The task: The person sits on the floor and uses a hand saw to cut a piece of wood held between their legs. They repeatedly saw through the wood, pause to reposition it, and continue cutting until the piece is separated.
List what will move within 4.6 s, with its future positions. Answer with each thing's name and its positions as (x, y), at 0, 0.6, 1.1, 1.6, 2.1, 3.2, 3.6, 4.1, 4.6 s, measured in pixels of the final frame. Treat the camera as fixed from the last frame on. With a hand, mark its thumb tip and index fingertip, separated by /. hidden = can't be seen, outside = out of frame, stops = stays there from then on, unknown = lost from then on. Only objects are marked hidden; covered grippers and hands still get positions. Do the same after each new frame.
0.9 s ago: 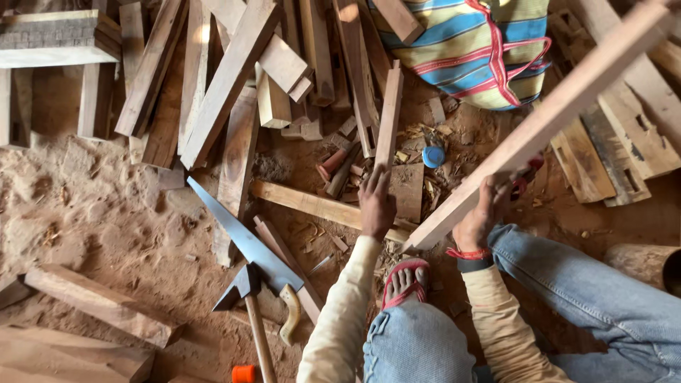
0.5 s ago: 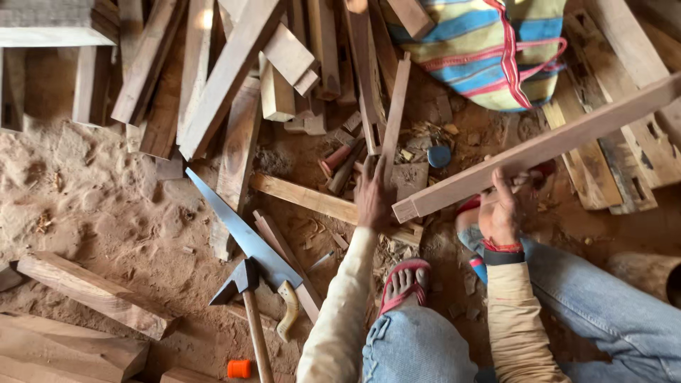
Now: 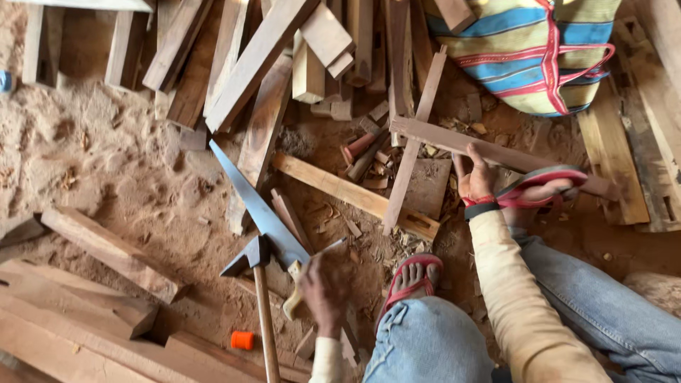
long wooden rail with tenon end: (502, 157) (493, 156) (481, 161) (492, 162) (489, 161) (490, 162) (488, 161) (492, 158) (482, 152)
hand saw with wooden handle: (266, 220) (260, 215) (247, 227) (342, 261) (379, 192) (376, 207) (383, 178) (386, 161) (391, 134)
left hand: (344, 271)/(319, 251) (312, 272)/(277, 263) (288, 275)/(268, 277) (352, 284)/(338, 265) (382, 229)/(373, 204) (378, 262)/(367, 237) (384, 228)/(375, 204) (387, 219)/(377, 193) (394, 169)/(385, 143)
right hand: (473, 144)/(484, 142) (418, 145)/(409, 117) (413, 149)/(400, 129) (420, 152)/(414, 127) (401, 145)/(400, 133) (403, 146)/(402, 128) (403, 145)/(403, 133) (403, 140)/(404, 132) (401, 133)/(402, 123)

